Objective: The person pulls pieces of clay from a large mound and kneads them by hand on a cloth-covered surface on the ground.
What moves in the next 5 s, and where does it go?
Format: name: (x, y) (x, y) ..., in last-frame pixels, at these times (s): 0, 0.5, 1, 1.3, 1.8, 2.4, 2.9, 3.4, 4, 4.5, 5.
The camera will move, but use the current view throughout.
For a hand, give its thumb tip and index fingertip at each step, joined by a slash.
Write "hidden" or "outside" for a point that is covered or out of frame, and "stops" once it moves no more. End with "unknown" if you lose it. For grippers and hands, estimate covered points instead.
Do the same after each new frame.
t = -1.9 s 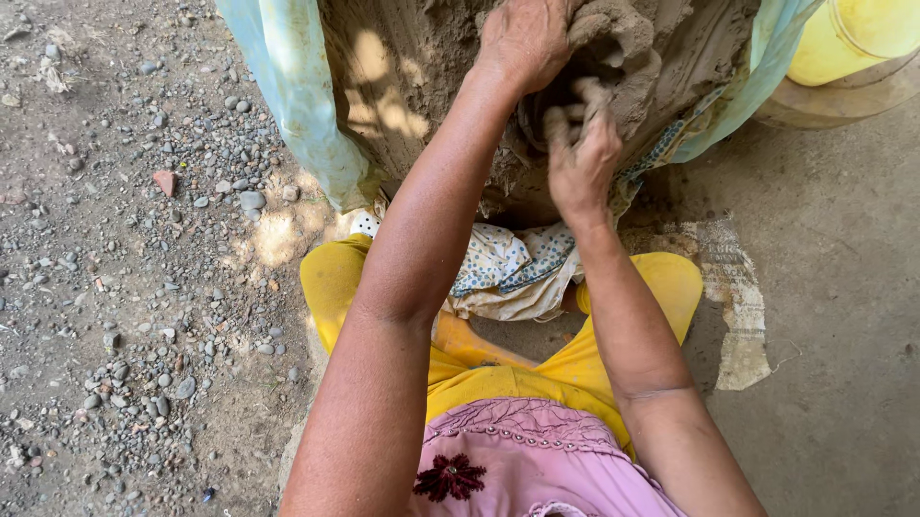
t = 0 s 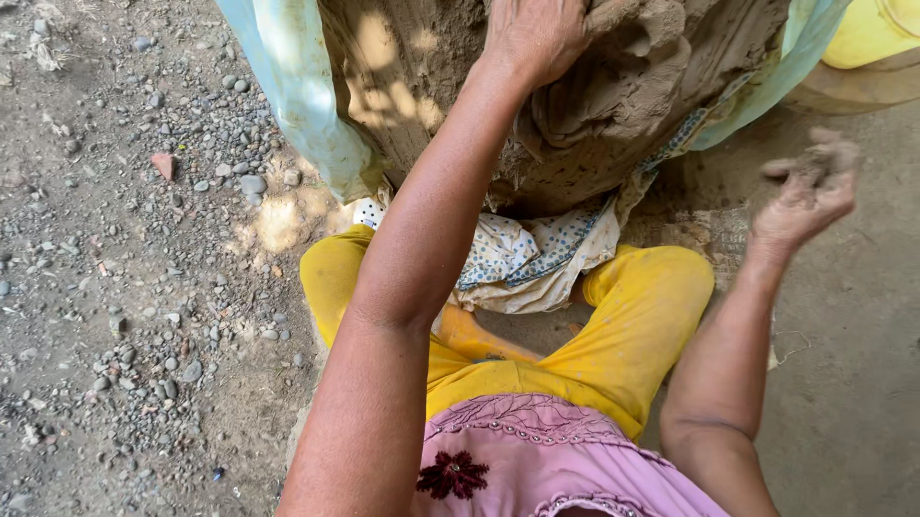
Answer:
right hand: (797, 143)/(795, 145) (593, 122)/(685, 73) (684, 76)/(698, 53) (662, 88)/(676, 55) (653, 85)/(696, 58) (671, 88)/(694, 52) (662, 93)/(714, 59) (662, 91)/(704, 55) (675, 85)/(710, 62) (659, 83)/(712, 56) (572, 149)/(675, 117)

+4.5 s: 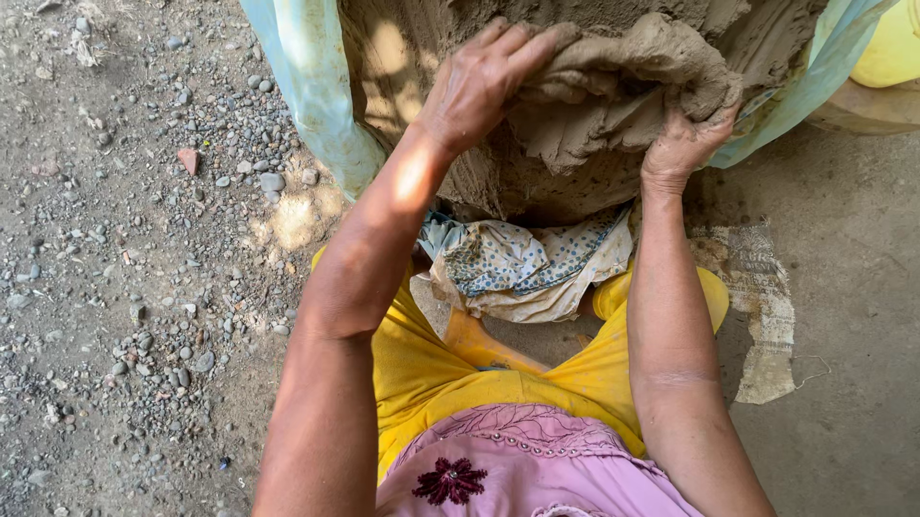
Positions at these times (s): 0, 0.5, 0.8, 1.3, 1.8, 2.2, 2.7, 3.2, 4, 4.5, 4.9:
large folded lump of wet clay: (632, 79) (618, 79) (620, 78) (619, 73) (632, 63) (621, 68) (620, 57) (583, 164) (597, 292) (725, 329) hidden
left hand: (517, 72)/(557, 26) (511, 65)/(555, 3) (524, 68)/outside (518, 130)/(555, 87) (531, 39)/(554, 3) (532, 114)/(554, 12) (572, 87)/(559, 14) (523, 187)/(536, 156) (596, 265)/(652, 189) unknown
right hand: (671, 100)/(725, 75) (582, 162)/(686, 134) (619, 126)/(707, 112) (660, 111)/(747, 73) (642, 115)/(734, 93) (598, 119)/(711, 28) (680, 48)/outside (601, 193)/(650, 187) (574, 326)/(606, 213) (796, 392)/(818, 335) (830, 415)/(865, 404)

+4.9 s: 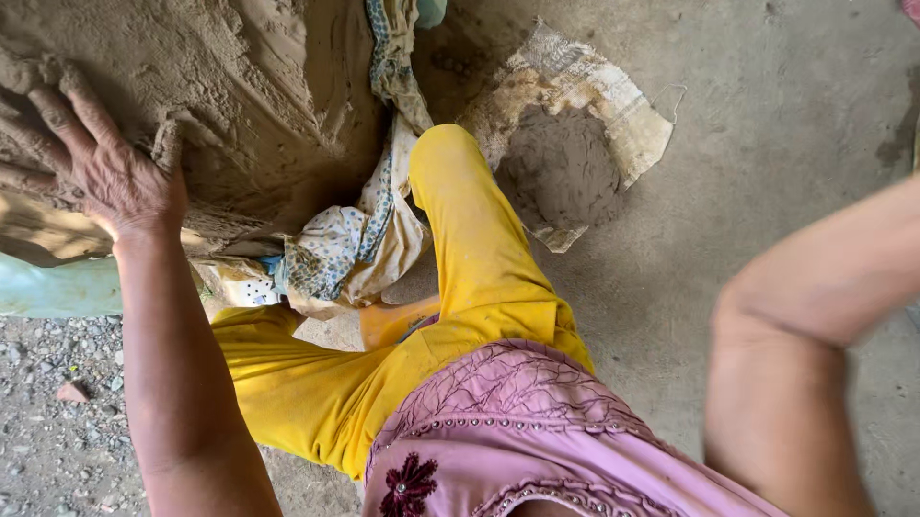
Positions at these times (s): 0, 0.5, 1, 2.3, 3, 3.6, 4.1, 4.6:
rough lump of wet clay: hidden hidden hidden (29, 139) (120, 172) (274, 217) (96, 183) (2, 110)
left hand: (179, 117)/(59, 73) (156, 124)/(26, 74) (197, 115)/(102, 75) (135, 180)/(62, 124) (157, 195)/(126, 163) (292, 216)/(283, 198) (36, 222)/(74, 204) (46, 206)/(28, 189)
right hand: (640, 148)/(673, 112) (573, 244)/(588, 235) (590, 136)/(614, 115) (93, 131)/(7, 106) (141, 199)/(134, 146) (303, 225)/(274, 198) (196, 184)/(157, 150) unknown

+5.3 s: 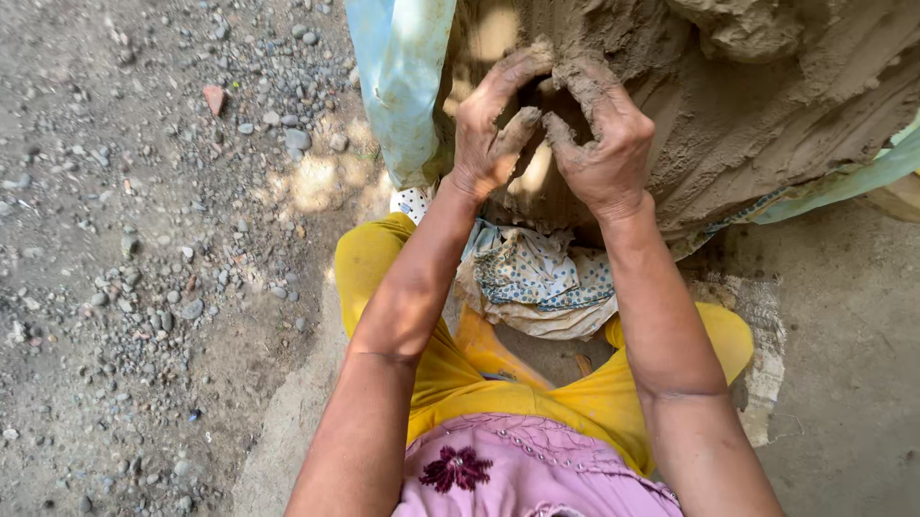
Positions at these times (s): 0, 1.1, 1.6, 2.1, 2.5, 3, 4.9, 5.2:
rough lump of wet clay: (747, 22) (747, 22) (747, 22) (747, 22) (747, 22) (747, 22) (828, 6) (770, 21)
small handful of wet clay: (546, 98) (523, 207) (539, 247) (874, 76) hidden hidden hidden hidden
left hand: (543, 100)/(545, 54) (524, 205)/(516, 185) (535, 242)/(534, 229) (770, 141)/(813, 24) (590, 117)/(596, 49) (481, 137)/(489, 118) (787, 5)/outside (736, 103)/outside
right hand: (551, 111)/(561, 81) (515, 213)/(532, 179) (531, 261)/(541, 215) (788, 65)/outside outside/(888, 115) (495, 157)/(501, 115) unknown

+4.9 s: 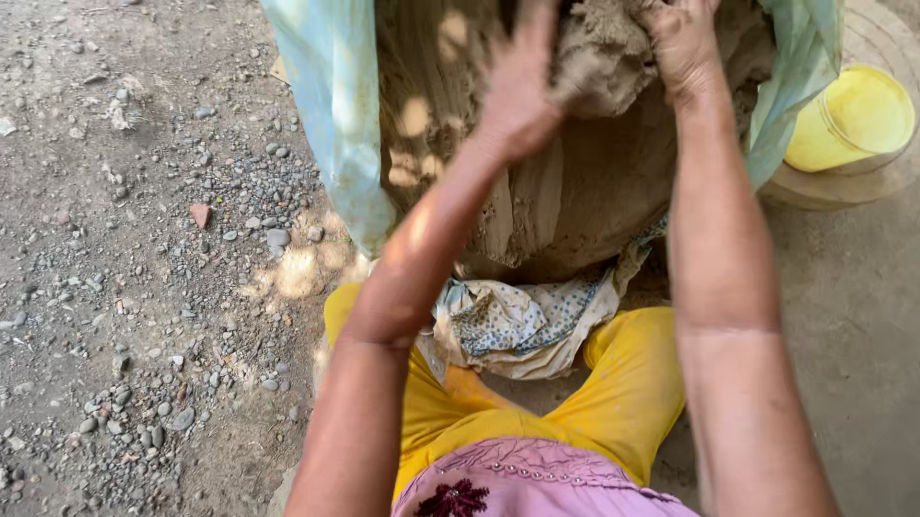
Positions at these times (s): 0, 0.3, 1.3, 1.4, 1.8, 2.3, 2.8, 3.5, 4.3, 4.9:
rough lump of wet clay: (611, 55) (581, 70) (543, 145) (537, 162) (546, 147) (544, 154) (547, 148) (544, 143) (535, 141) (548, 218)
left hand: (584, 58)/outside (579, 124)/(539, 55) (538, 205)/(500, 96) (538, 215)/(517, 111) (520, 136)/(524, 108) (506, 204)/(509, 132) (498, 158)/(507, 117) (532, 139)/(503, 115) (518, 139)/(498, 124) (529, 234)/(526, 188)

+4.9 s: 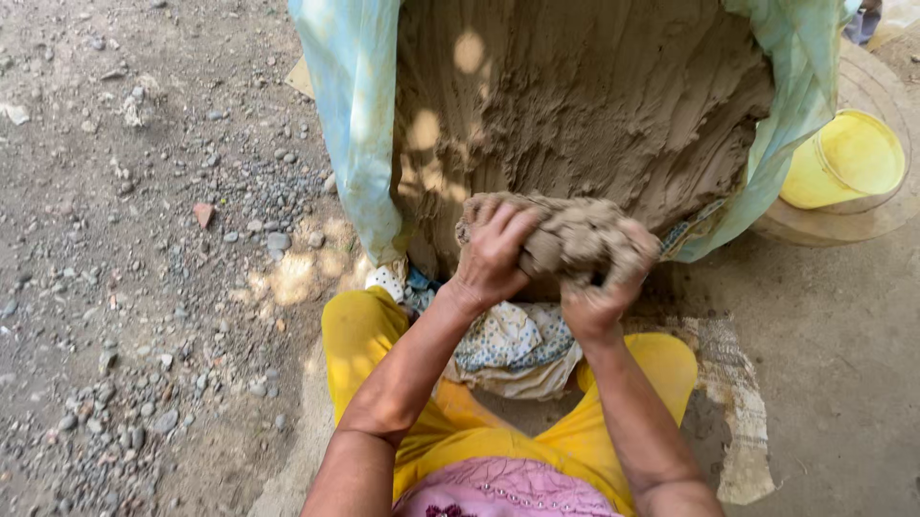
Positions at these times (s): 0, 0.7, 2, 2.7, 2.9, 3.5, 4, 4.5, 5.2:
rough lump of wet clay: (563, 238) (589, 172) (578, 177) (567, 173) (574, 175) (584, 178) (582, 144) (568, 197) (587, 134)
left hand: (544, 253)/(543, 208) (547, 188)/(590, 144) (585, 189)/(563, 130) (584, 176)/(560, 121) (588, 175)/(562, 119) (569, 229)/(523, 89) (557, 138)/(557, 97) (556, 222)/(550, 135) (547, 102)/(563, 95)
right hand: (552, 247)/(604, 223) (605, 205)/(630, 173) (586, 215)/(623, 187) (628, 283)/(648, 229) (737, 301)/(746, 304) (621, 248)/(684, 191) (569, 158)/(602, 130) (546, 245)/(605, 186) (605, 130)/(619, 115)

